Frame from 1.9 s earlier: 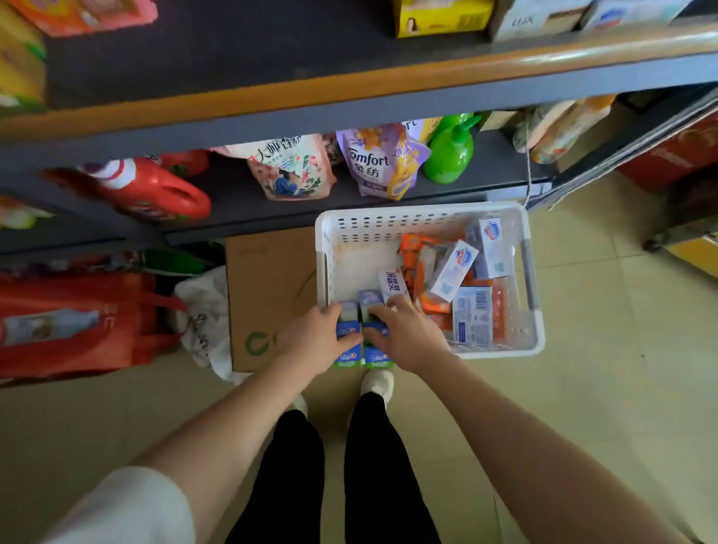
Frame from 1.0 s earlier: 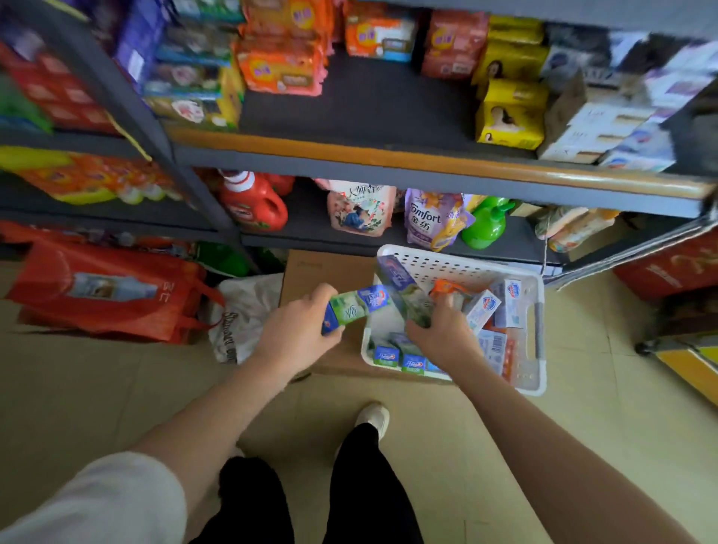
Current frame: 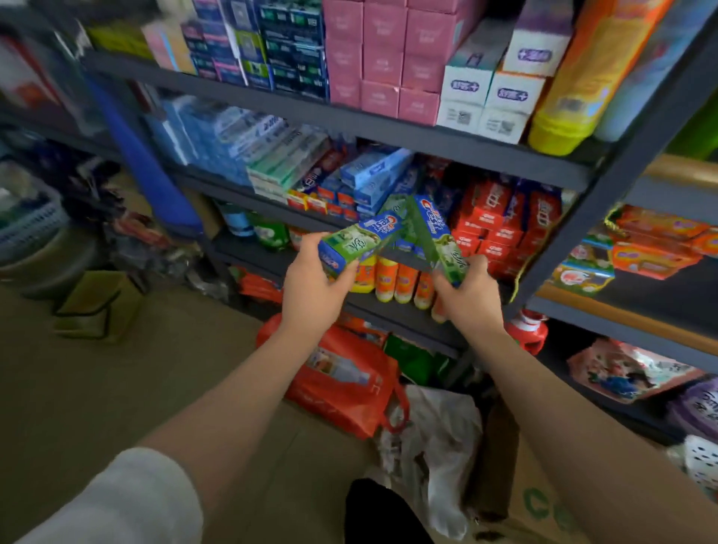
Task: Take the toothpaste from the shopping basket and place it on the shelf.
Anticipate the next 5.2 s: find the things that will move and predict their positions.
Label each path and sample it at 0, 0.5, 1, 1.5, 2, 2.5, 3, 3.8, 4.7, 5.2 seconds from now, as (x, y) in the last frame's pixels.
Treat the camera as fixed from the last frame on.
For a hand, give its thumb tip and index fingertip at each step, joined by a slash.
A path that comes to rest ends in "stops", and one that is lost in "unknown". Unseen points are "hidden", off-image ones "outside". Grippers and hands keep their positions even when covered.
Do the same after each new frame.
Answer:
green and blue toothpaste box: (360, 240) (390, 200) (397, 201) (401, 195) stops
green and blue toothpaste box: (440, 239) (420, 220) (418, 207) (418, 206) (416, 215) stops
green and blue toothpaste box: outside outside outside outside outside outside outside outside outside (527, 417)
green and blue toothpaste box: outside outside outside outside outside outside outside outside outside (615, 406)
left hand: (355, 257)/(329, 232) (383, 237)/(373, 202) (382, 242)/(393, 208) (385, 232)/(396, 207) (382, 229)/(398, 204) (510, 379)/(520, 381) (716, 521)/outside outside outside (512, 417)/(504, 388)
right hand: (435, 268)/(457, 268) (394, 265)/(427, 227) (410, 249)/(419, 218) (413, 241)/(426, 226) (413, 249)/(434, 228) (564, 442)/(568, 433) outside outside outside (628, 472)/(640, 493)

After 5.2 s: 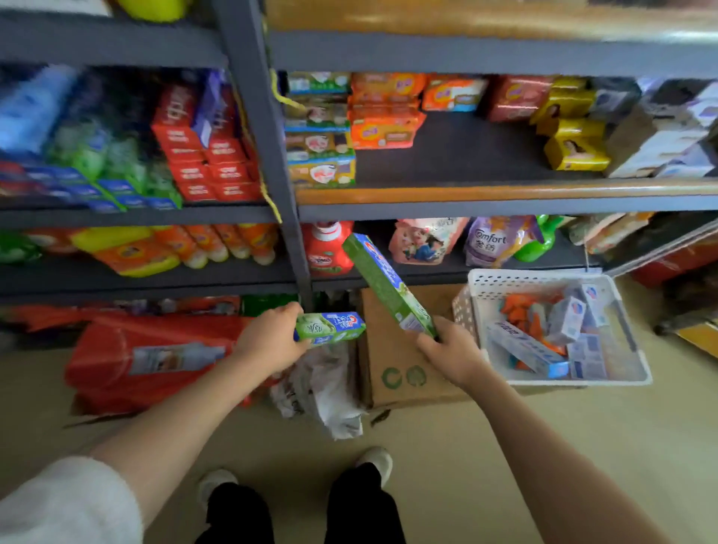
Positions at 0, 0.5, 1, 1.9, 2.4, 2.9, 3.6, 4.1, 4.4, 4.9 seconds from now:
green and blue toothpaste box: (330, 328) (1, 253) (32, 138) (123, 140) (129, 138) stops
green and blue toothpaste box: (388, 284) (149, 190) (165, 174) (176, 156) (166, 136) stops
blue toothpaste box: (34, 107) (34, 107) (34, 107) (34, 107) (34, 107) (34, 107) (34, 107) (48, 121) stops
left hand: (313, 335)/(302, 311) outside (1, 174)/outside (112, 179)/(103, 146) (85, 189)/(72, 149) (98, 197)/(70, 150) (59, 174)/(1, 143) (58, 150)/outside (42, 154)/(3, 115) (41, 148)/(18, 120)
right hand: (409, 334)/(422, 346) (145, 248)/(180, 262) (136, 218)/(178, 169) (158, 201)/(174, 160) (156, 198)/(125, 147) (125, 177)/(128, 133) (127, 177)/(123, 130) (127, 183)/(115, 133) (126, 183)/(114, 134) (98, 177)/(104, 146)

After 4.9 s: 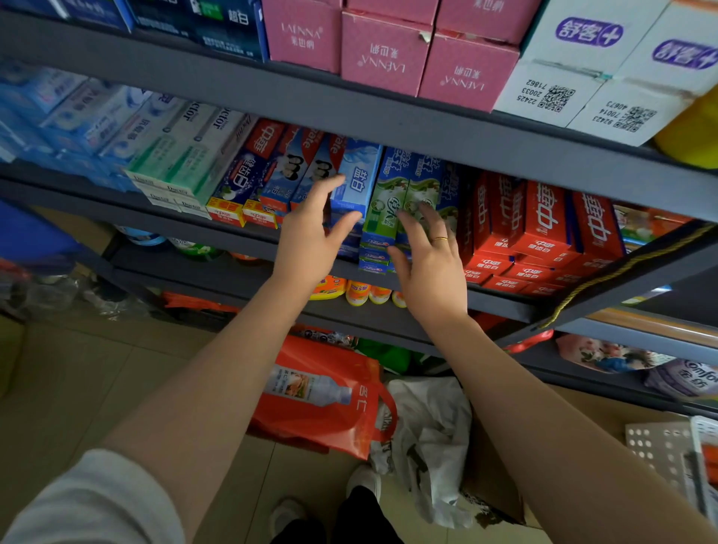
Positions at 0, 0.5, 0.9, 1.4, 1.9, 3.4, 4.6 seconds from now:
left hand: (357, 211)/(340, 175) (372, 252)/(339, 179) (357, 272)/(330, 252) (372, 262)/(353, 261) (365, 258)/(330, 235) outside/(661, 525) outside/(675, 520)
right hand: (389, 246)/(400, 213) (421, 266)/(437, 231) (415, 261)/(426, 218) (404, 263)/(422, 235) (414, 249)/(426, 216) outside outside

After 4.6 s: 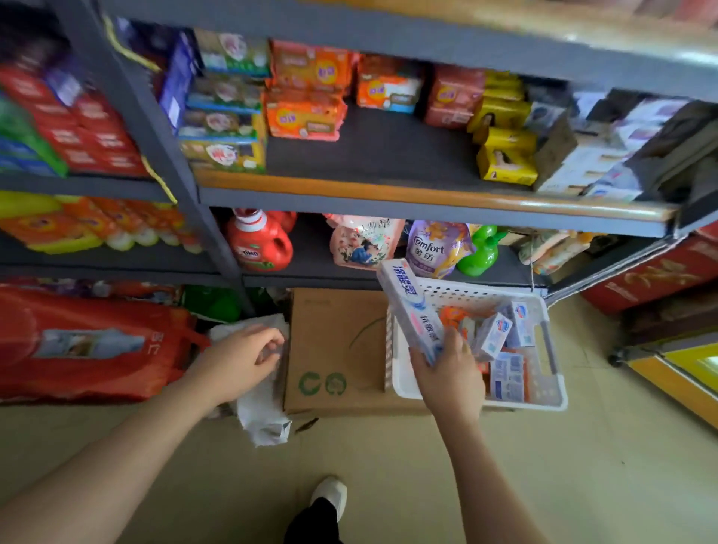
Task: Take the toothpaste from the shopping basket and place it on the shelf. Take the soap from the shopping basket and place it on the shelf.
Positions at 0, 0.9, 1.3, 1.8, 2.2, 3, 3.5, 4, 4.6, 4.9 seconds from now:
white and light blue toothpaste box: (412, 311) outside outside outside outside outside outside hidden hidden hidden
left hand: (280, 348)/(287, 336) outside outside outside outside outside outside outside/(33, 469) (383, 401)/(396, 387) (476, 379)/(477, 365)
right hand: (415, 342)/(442, 337) outside outside outside outside outside outside outside (505, 516)/(515, 502) (623, 459)/(615, 451)

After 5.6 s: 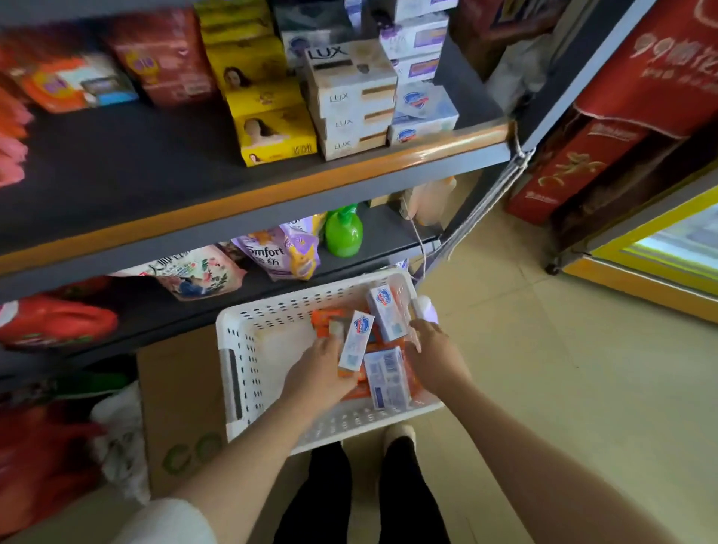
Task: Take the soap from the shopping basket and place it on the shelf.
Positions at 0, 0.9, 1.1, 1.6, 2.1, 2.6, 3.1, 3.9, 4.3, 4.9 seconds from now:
white Safeguard soap box: (355, 341) (302, 310) (309, 280) (391, 171) (394, 167) (427, 157) (474, 42) (439, 59) (440, 71) (440, 71)
white Safeguard soap box: (386, 312) (380, 304) (426, 274) (492, 89) (428, 96) (433, 104) stops
left hand: (357, 367)/(340, 337) (292, 310)/(282, 316) (293, 269)/(282, 280) (365, 139)/(374, 159) (354, 156)/(369, 171) (386, 146)/(399, 157) (406, 131)/(404, 112) (415, 141)/(404, 108) (388, 196)/(386, 171) (334, 364)/(332, 354)
right hand: (408, 340)/(410, 317) (368, 310)/(379, 306) (417, 282)/(421, 273) (496, 117)/(507, 78) (451, 145)/(436, 94) (469, 126)/(461, 109) (495, 34)/(502, 46) (473, 88)/(451, 84) (498, 144)/(484, 125) (383, 355)/(387, 350)

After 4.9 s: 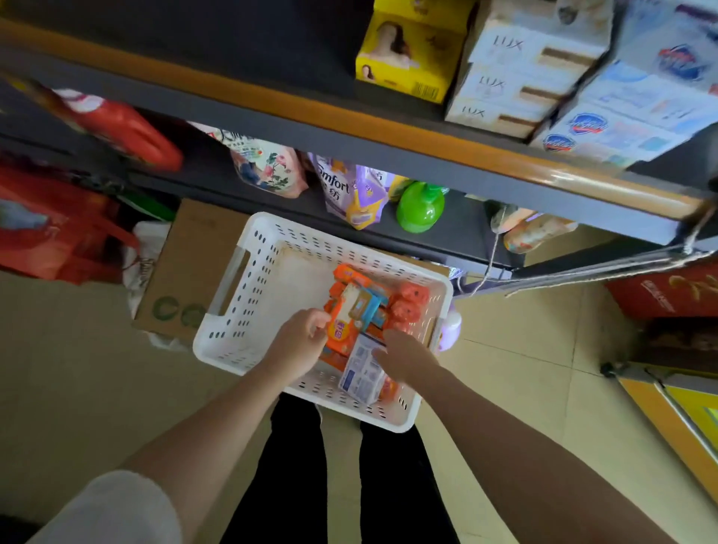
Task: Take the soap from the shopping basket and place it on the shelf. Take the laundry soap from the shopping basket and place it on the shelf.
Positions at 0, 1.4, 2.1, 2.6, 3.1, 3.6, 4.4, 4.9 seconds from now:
white Safeguard soap box: (363, 369) (642, 186) (699, 46) (698, 49) (698, 49) (698, 49) (698, 49) hidden
orange and blue laundry soap pack: (353, 315) (434, 232) (501, 193) (468, 192) (264, 77) outside outside hidden
left hand: (326, 326)/(331, 315) (411, 286)/(404, 211) (477, 256)/(473, 160) (430, 248)/(445, 135) (213, 122)/(222, 4) (130, 35)/(123, 23) (198, 173)/(207, 176) (315, 310)/(324, 308)
right hand: (377, 347)/(384, 344) (611, 213)/(663, 168) (717, 73)/outside (675, 125)/outside (262, 109)/(280, 64) outside (314, 136)/(317, 168) (330, 369)/(334, 348)

